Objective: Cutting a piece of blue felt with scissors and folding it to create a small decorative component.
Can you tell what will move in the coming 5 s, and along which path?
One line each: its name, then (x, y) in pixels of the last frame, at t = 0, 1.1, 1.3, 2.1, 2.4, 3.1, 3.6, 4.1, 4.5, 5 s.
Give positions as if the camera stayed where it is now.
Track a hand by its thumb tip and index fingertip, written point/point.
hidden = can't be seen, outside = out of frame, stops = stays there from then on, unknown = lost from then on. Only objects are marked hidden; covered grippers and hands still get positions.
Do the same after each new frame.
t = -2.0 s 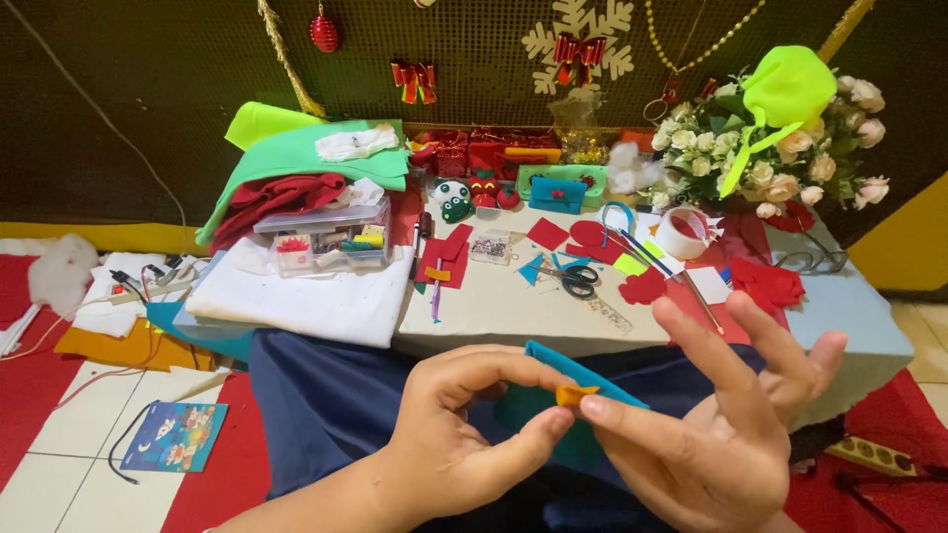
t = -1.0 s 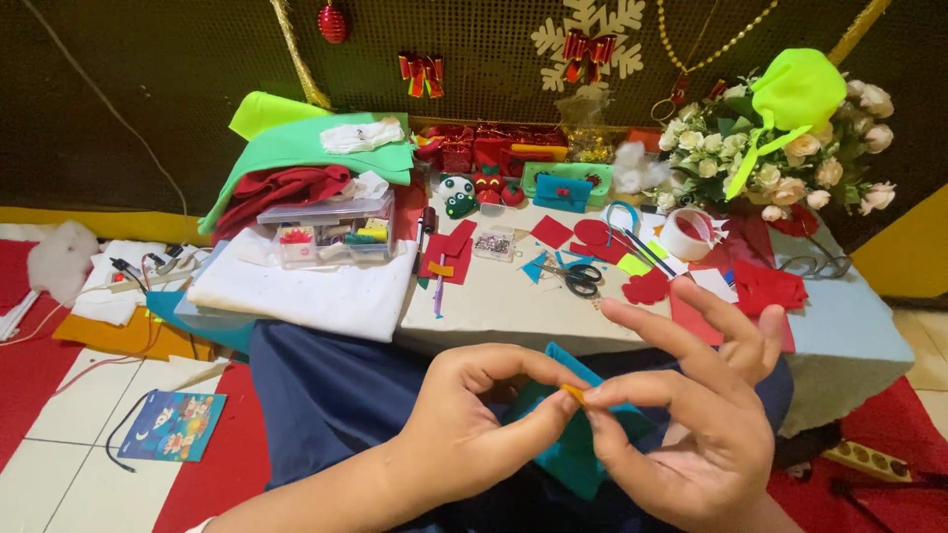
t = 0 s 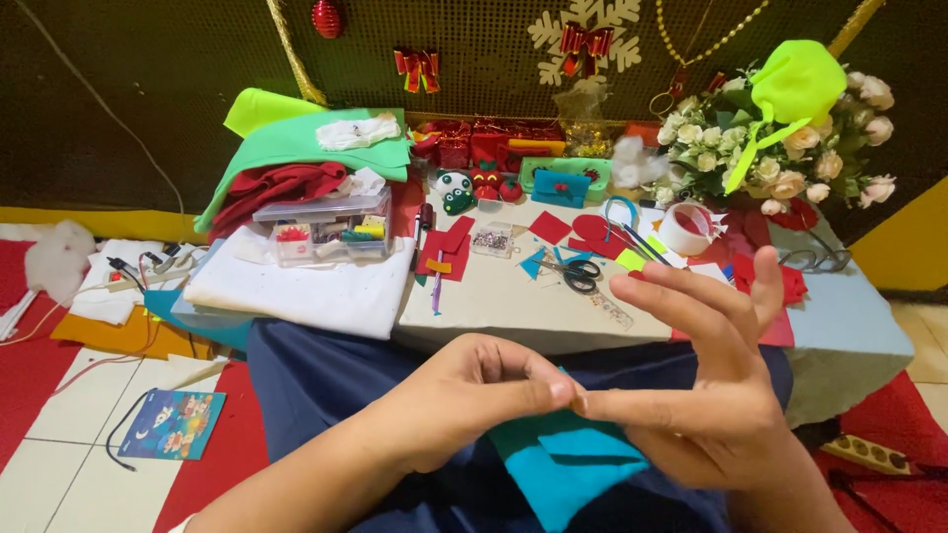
teal felt envelope pouch: (566, 459) (569, 420) (556, 369) (563, 359) (567, 360) (565, 363) (563, 369) (568, 369) (563, 370) (557, 361)
small orange felt strip: (576, 398) (579, 368) (591, 368) (578, 380) (583, 372) (572, 370) (573, 372) (568, 355) (568, 355) (554, 349)
left hand: (556, 395)/(570, 404) (559, 390)/(578, 373) (565, 402)/(566, 358) (564, 403)/(554, 385) (557, 391)/(559, 341) (547, 394)/(525, 267) (555, 389)/(525, 262) (551, 384)/(518, 260) (552, 368)/(519, 267) (541, 362)/(507, 264)
right hand: (595, 408)/(573, 403) (634, 399)/(660, 370) (617, 390)/(608, 375) (587, 387)/(589, 377) (599, 383)/(600, 373) (587, 386)/(596, 386) (596, 384)/(633, 379) (595, 368)/(643, 324) (584, 371)/(638, 328) (601, 376)/(633, 318)

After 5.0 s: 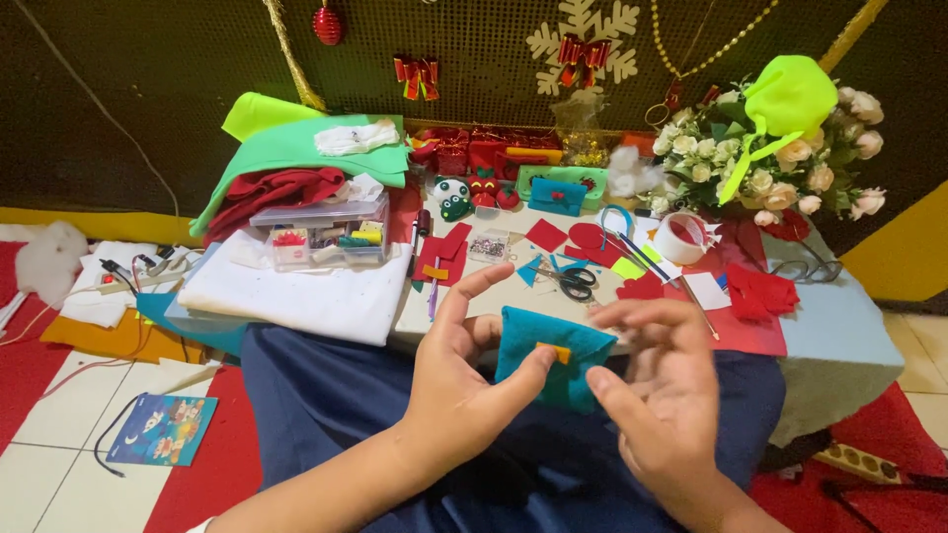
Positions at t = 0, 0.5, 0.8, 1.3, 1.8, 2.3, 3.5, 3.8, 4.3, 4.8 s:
small orange felt strip: (554, 352) (567, 356) (570, 363) (581, 365) (603, 385) (590, 387) (562, 388) (572, 387) (581, 423) (584, 413)
left hand: (541, 365)/(509, 266) (551, 379)/(524, 282) (546, 379)/(530, 286) (537, 379)/(560, 332) (530, 344)/(528, 325) (518, 346)/(542, 322) (537, 412)/(566, 317) (543, 391)/(536, 276) (516, 360)/(534, 351) (541, 380)/(531, 342)
right hand: (600, 379)/(634, 322) (577, 374)/(582, 355) (581, 381)/(586, 363) (591, 387)/(599, 367) (608, 399)/(627, 387) (597, 404)/(612, 392) (576, 409)/(582, 392) (591, 407)/(593, 391) (605, 432)/(606, 423) (611, 429)/(609, 413)

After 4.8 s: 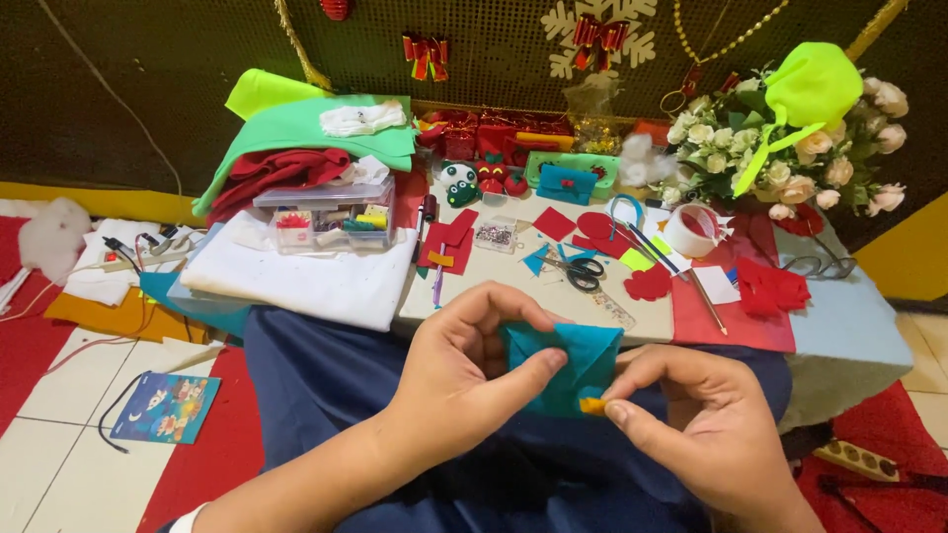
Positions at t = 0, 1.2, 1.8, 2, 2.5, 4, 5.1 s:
teal felt envelope pouch: (566, 370) (560, 379) (559, 374) (558, 376) (554, 379) (553, 334) (567, 338)
small orange felt strip: (592, 404) (593, 405) (590, 403) (585, 407) (572, 440) (633, 420) (591, 360)
left hand: (552, 371)/(542, 332) (549, 386)/(550, 296) (543, 381)/(531, 298) (538, 382)/(537, 304) (540, 378)/(537, 309) (541, 351)/(537, 278) (556, 368)/(544, 280)
right hand: (620, 421)/(618, 405) (617, 422)/(619, 408) (612, 418)/(617, 406) (606, 423)/(608, 409) (596, 463)/(591, 444) (651, 428)/(647, 415) (607, 381)/(617, 369)

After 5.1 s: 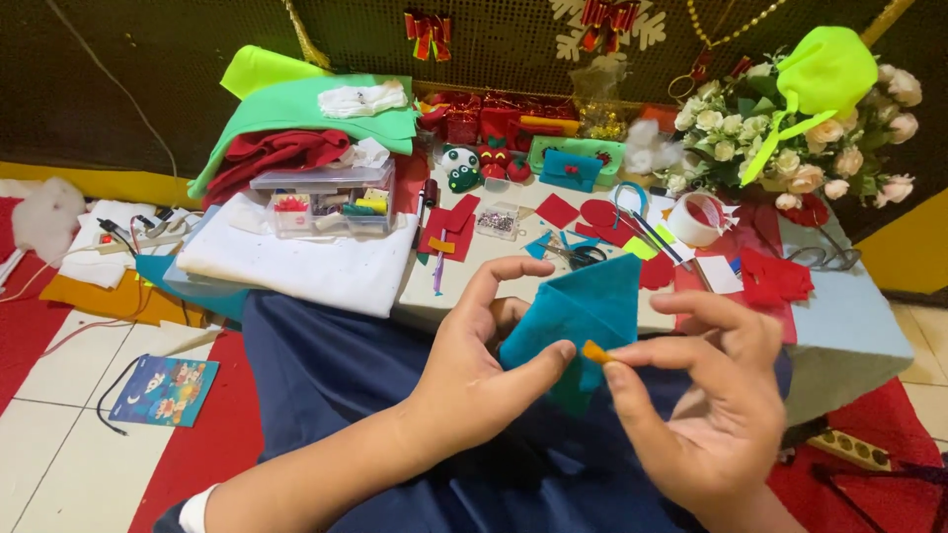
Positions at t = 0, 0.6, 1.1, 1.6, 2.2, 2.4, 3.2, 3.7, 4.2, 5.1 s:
teal felt envelope pouch: (572, 329) (583, 333) (581, 333) (580, 337) (575, 333) (578, 334) (599, 357) (586, 351) (585, 358) (488, 275)
small orange felt strip: (595, 352) (583, 355) (587, 360) (584, 361) (574, 356) (578, 355) (588, 374) (578, 372) (579, 375) (620, 335)
left hand: (559, 359)/(549, 269) (562, 371)/(556, 274) (565, 378)/(558, 277) (570, 388)/(561, 280) (553, 367)/(556, 303) (559, 370)/(568, 331) (562, 390)/(577, 373) (557, 388)/(563, 373) (559, 388)/(564, 376) (525, 290)/(520, 261)
right hand: (611, 373)/(621, 361) (603, 370)/(613, 363) (605, 382)/(608, 367) (599, 377)/(635, 359) (603, 372)/(616, 344) (591, 367)/(602, 351) (604, 379)/(609, 384) (588, 391)/(594, 366) (584, 400)/(589, 363) (631, 354)/(641, 344)

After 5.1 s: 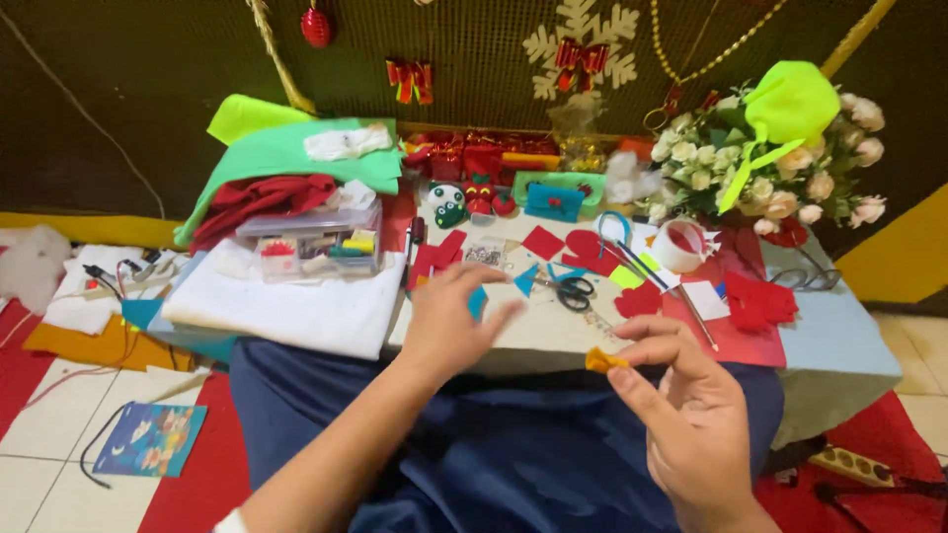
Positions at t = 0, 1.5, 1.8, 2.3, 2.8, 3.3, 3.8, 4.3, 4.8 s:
teal felt envelope pouch: (474, 302) (451, 296) stops
small orange felt strip: (603, 361) (550, 346) (545, 347) (548, 355) (546, 349) (548, 354) (557, 351) (552, 343) (549, 355)
left hand: (512, 316)/(506, 287) (535, 355)/(534, 355) (532, 358)/(529, 340) (540, 369)/(537, 338) (539, 367)/(529, 327) (540, 372)/(526, 320) (544, 375)/(527, 308) (539, 358)/(554, 345) (542, 365)/(553, 350)
right hand: (614, 379)/(623, 370) (557, 365)/(557, 356) (557, 357)/(561, 351) (561, 372)/(569, 337) (556, 367)/(559, 353) (560, 369)/(557, 351) (564, 367)/(569, 350) (557, 363)/(565, 343) (554, 373)/(553, 356)

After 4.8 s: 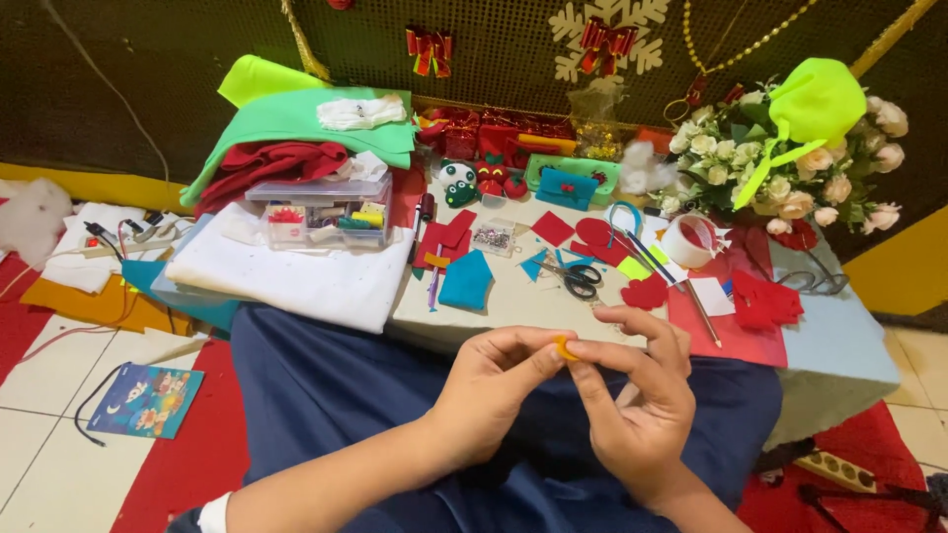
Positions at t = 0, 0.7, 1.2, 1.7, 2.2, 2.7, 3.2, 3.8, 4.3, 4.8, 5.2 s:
small orange felt strip: (564, 348) (568, 353) (579, 351) (574, 355) (581, 353) (576, 370) (576, 357) (570, 365) (582, 364) (595, 358) (612, 345)
left hand: (556, 357)/(568, 343) (564, 371)/(565, 349) (567, 376)/(568, 340) (560, 369)/(565, 349) (562, 366)/(574, 361) (572, 394)/(572, 379) (556, 364)/(557, 360) (567, 386)/(568, 373) (561, 373)/(560, 370) (520, 316)/(519, 289) (478, 296)/(450, 285)
right hand: (570, 366)/(571, 349) (581, 373)/(568, 367) (590, 363)/(584, 351) (585, 369)/(581, 357) (592, 366)/(593, 361) (594, 362)/(607, 357) (586, 377)/(593, 343) (591, 372)/(585, 363) (582, 387)/(581, 357) (612, 368)/(613, 362) (628, 355)/(629, 351)

